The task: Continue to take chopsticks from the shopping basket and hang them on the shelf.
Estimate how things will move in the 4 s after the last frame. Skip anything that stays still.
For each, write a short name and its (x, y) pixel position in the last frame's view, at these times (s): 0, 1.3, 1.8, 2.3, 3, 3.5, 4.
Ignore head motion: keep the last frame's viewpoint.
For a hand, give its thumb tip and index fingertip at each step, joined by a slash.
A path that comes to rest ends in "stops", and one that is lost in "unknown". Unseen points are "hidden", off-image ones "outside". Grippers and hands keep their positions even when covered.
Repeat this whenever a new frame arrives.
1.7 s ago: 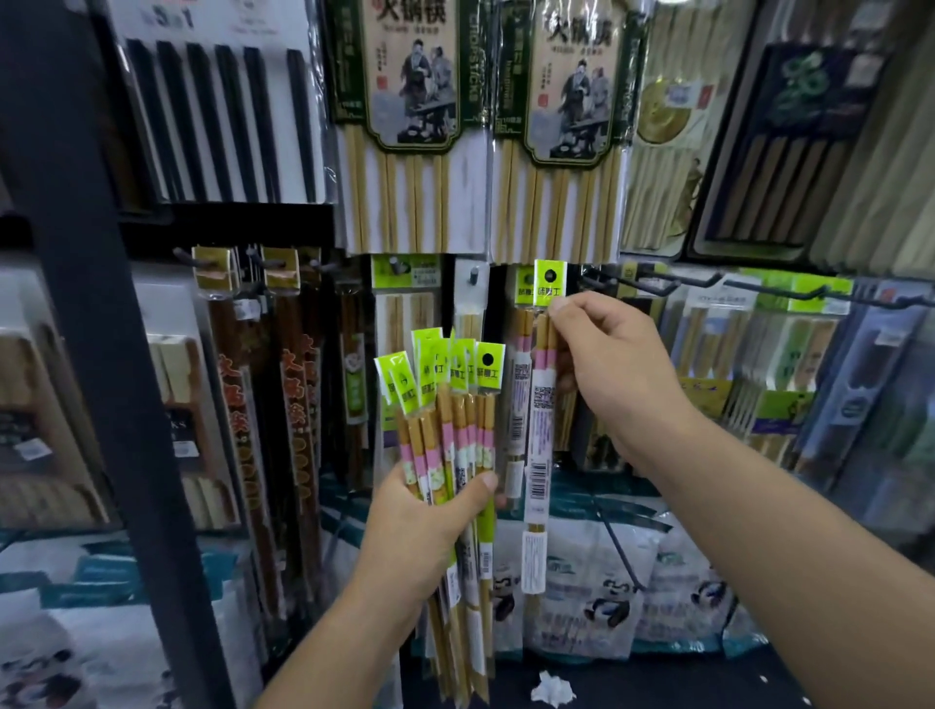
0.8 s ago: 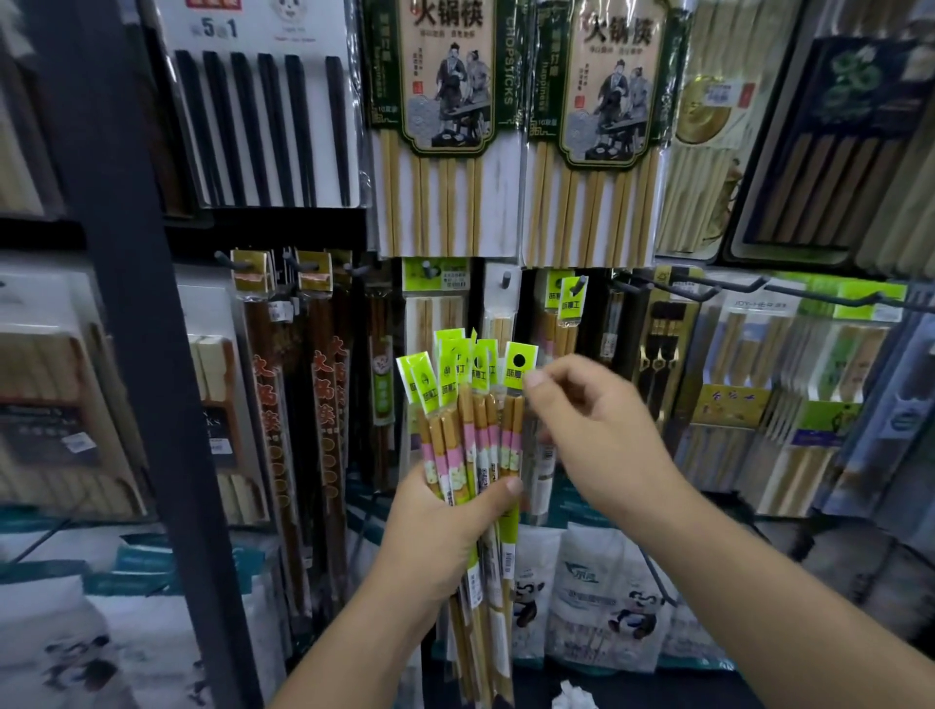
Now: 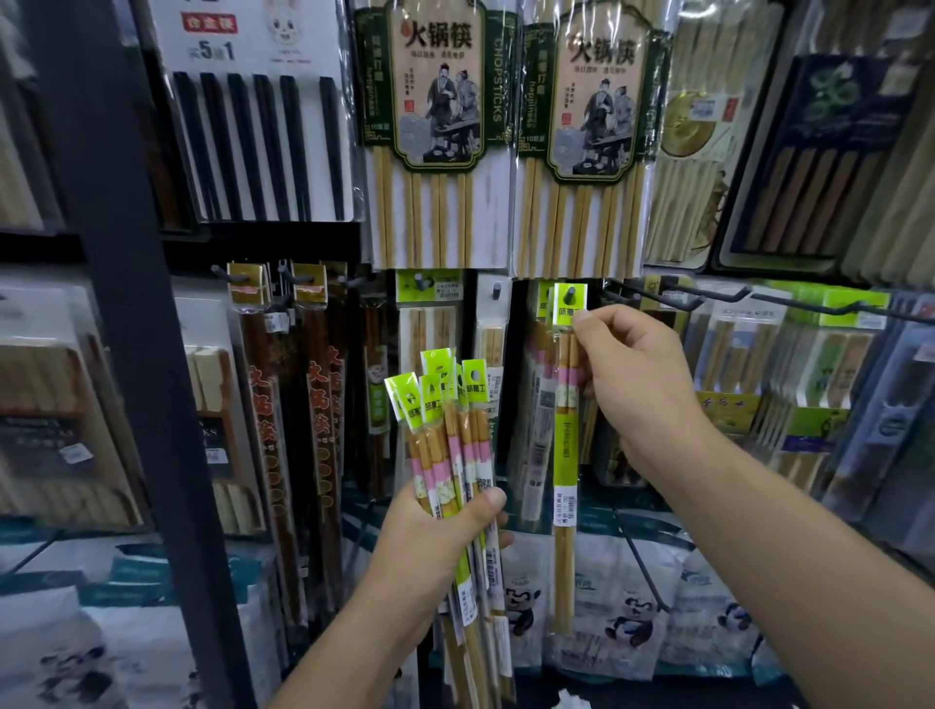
green-tagged chopstick pack: (486, 519) (558, 451) (546, 421) hidden hidden hidden hidden
green-tagged chopstick pack: hidden hidden (488, 532) (517, 505) (551, 448) (541, 432) (541, 432)
green-tagged chopstick pack: hidden hidden hidden hidden (468, 495) (474, 501) (491, 500)
left hand: (500, 495)/(484, 475) (493, 493)/(487, 461) (493, 493)/(485, 480) (502, 495)/(497, 478) (480, 487)/(477, 475) (477, 485)/(478, 483) (497, 491)/(500, 477)
right hand: (581, 311)/(563, 338) (580, 313)/(563, 341) (575, 339)/(574, 372) (534, 371)/(521, 392) (585, 312)/(565, 337) (576, 343)/(578, 381) (528, 373)/(512, 399)

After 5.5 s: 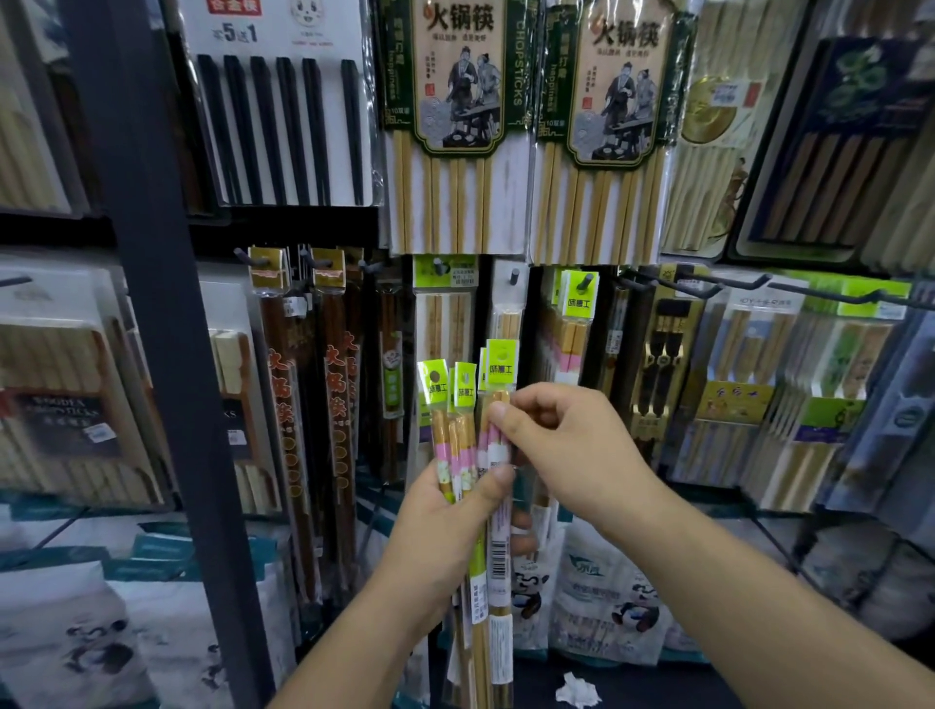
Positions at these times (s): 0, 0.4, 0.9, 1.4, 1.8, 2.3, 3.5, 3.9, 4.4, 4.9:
green-tagged chopstick pack: (500, 519) (562, 450) (580, 452) (574, 419) (574, 419) hidden hidden hidden hidden hidden
green-tagged chopstick pack: hidden (466, 507) (475, 511) (486, 507) (502, 509) (573, 447) (558, 411) hidden hidden hidden
green-tagged chopstick pack: hidden hidden hidden hidden hidden hidden (493, 529) (552, 436) (567, 432) (556, 415)
left hand: (511, 464)/(515, 451) (476, 446)/(487, 442) (485, 453)/(498, 454) (502, 469)/(492, 473) (512, 460)/(519, 449) (488, 444)/(475, 491) (506, 465)/(504, 454) (474, 454)/(498, 454) (487, 456)/(512, 457) (513, 459)/(521, 458)
right hand: (493, 402)/(493, 414) (574, 322)/(562, 364) (585, 310)/(573, 356) (580, 360)/(597, 363) (507, 406)/(503, 424) (587, 308)/(569, 343) (520, 394)/(510, 408) (588, 303)/(569, 323) (593, 312)/(582, 336) (515, 391)/(506, 412)

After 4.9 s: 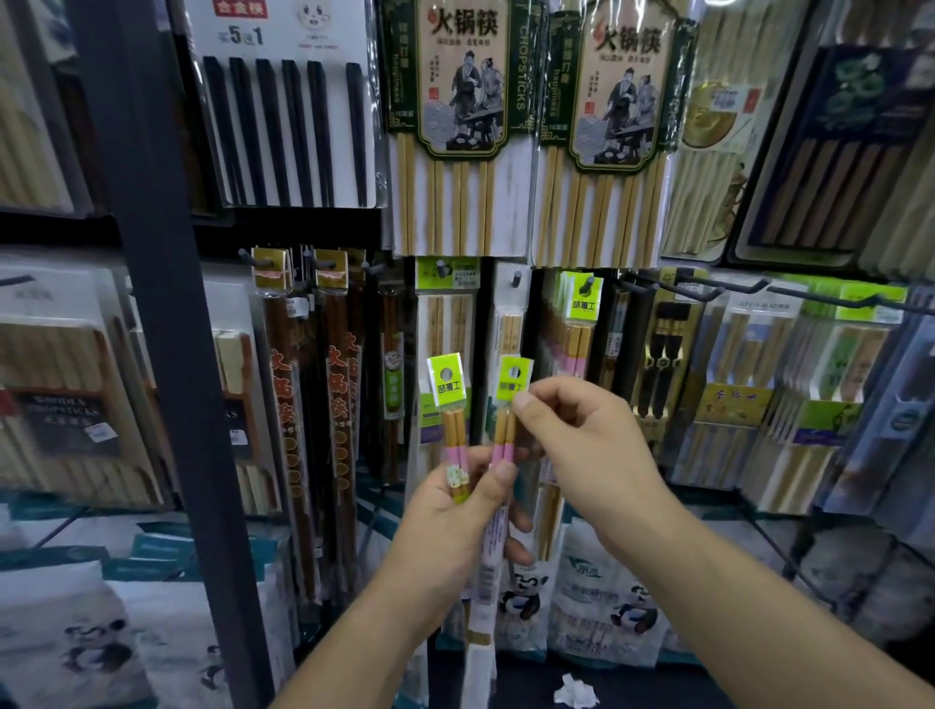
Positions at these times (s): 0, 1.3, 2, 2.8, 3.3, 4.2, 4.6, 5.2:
bunch of green-tagged chopstick packs: (463, 519) (525, 508) (554, 444) (544, 421) (540, 400) (534, 381) (534, 381) hidden
green-tagged chopstick pack: (494, 526) (579, 420) hidden hidden hidden hidden hidden hidden
left hand: (515, 460)/(523, 459) (569, 440)/(582, 461) (589, 382)/(593, 387) (594, 358)/(567, 334) (566, 332)/(548, 319) (550, 596)/(538, 568) outside outside
right hand: (518, 392)/(509, 413) (572, 355)/(569, 396) (600, 284)/(587, 317) (586, 380)/(593, 331) (561, 377)/(563, 337) (571, 601)/(567, 597) outside outside

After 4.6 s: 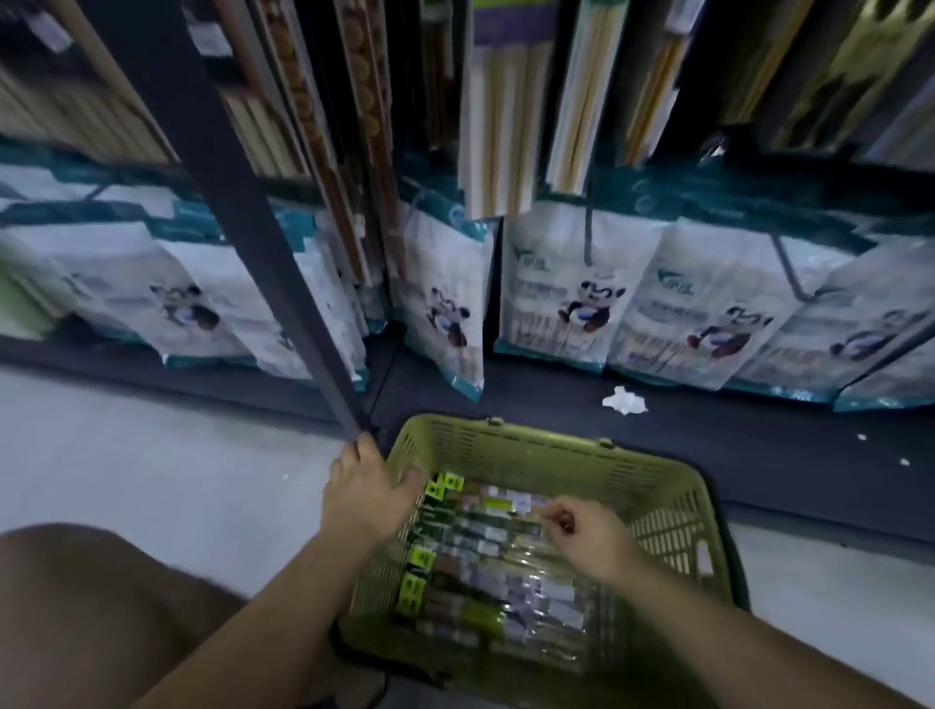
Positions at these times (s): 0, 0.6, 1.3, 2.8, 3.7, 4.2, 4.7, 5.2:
bunch of green-tagged chopstick packs: (489, 602) (480, 601) (476, 606) (494, 585) (395, 511) stops
left hand: (415, 462)/(366, 440) (392, 490)/(383, 484) (391, 488)/(382, 488) (392, 488)/(381, 484) (395, 468)/(401, 484) (402, 473)/(406, 485) (403, 475)/(408, 483) (407, 477)/(414, 483)
right hand: (544, 524)/(540, 528) (498, 600)/(499, 582) (502, 588)/(502, 575) (498, 603)/(496, 593) (509, 524)/(512, 515) (528, 521)/(520, 493) stops

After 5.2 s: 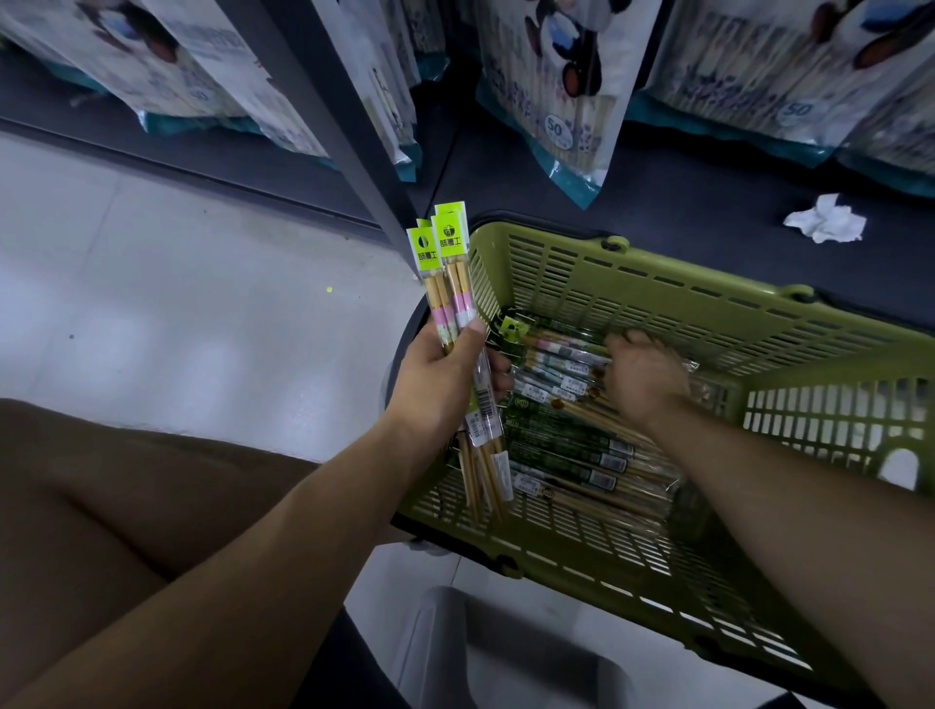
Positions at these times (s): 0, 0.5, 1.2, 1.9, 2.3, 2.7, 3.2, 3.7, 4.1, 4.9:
bunch of green-tagged chopstick packs: (466, 365) (467, 374) (571, 381) hidden hidden hidden hidden hidden hidden hidden
small bunch of chopstick packs: (599, 363) (605, 354) (678, 399) hidden hidden hidden hidden hidden hidden hidden
left hand: (473, 322)/(482, 329) (473, 321)/(483, 336) (667, 320)/(653, 310) unknown
right hand: (619, 372)/(613, 348) (606, 361)/(604, 360) (635, 380)/(682, 445) unknown

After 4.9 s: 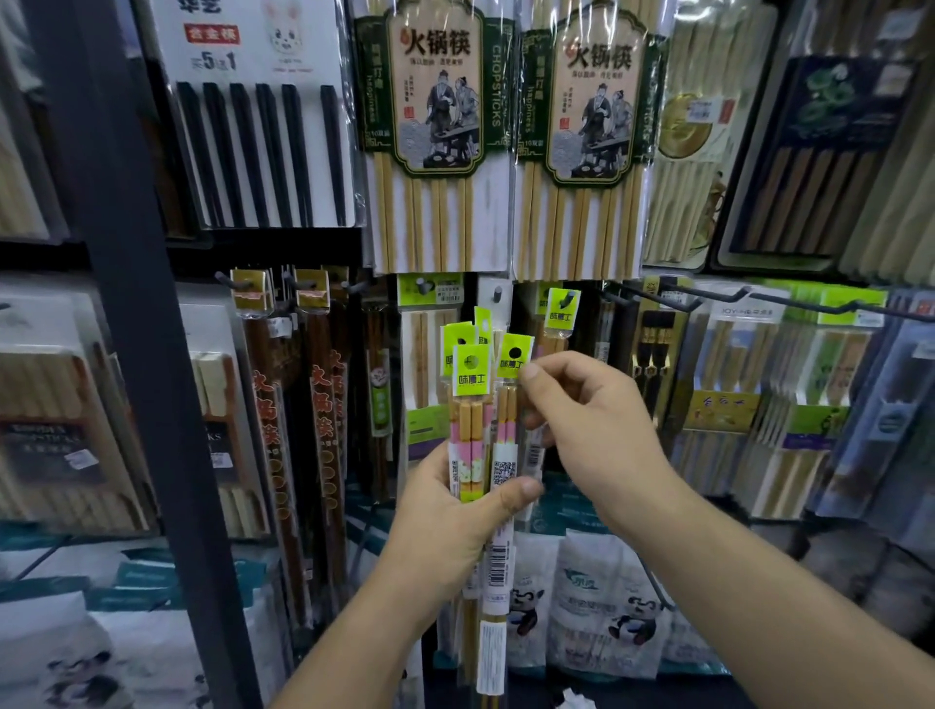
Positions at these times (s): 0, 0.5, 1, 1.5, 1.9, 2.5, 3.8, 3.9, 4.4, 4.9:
bunch of green-tagged chopstick packs: (469, 504) (460, 505) (464, 504) (469, 493) (460, 499) (464, 507) (467, 521) stops
green-tagged chopstick pack: (501, 512) (555, 438) (557, 429) (545, 427) hidden hidden hidden hidden hidden hidden
green-tagged chopstick pack: hidden hidden hidden (486, 527) (517, 452) (569, 434) hidden hidden hidden hidden
green-tagged chopstick pack: hidden hidden hidden hidden hidden hidden (485, 495) (489, 496) (516, 457) (547, 445)
left hand: (541, 483)/(515, 457) (520, 454)/(495, 470) (468, 433)/(496, 475) (508, 444)/(514, 468) (478, 437)/(498, 480) (495, 444)/(497, 472) (493, 441)/(502, 459) (496, 446)/(509, 459) (494, 445)/(521, 445) (476, 441)/(508, 467)
right hand: (524, 367)/(514, 381) (581, 308)/(564, 332) (577, 321)/(567, 342) (500, 371)/(505, 401) (569, 306)/(546, 332) (576, 313)/(574, 335) (580, 333)/(573, 353) (569, 340)/(568, 363) (560, 326)/(539, 354) (577, 320)/(566, 350)

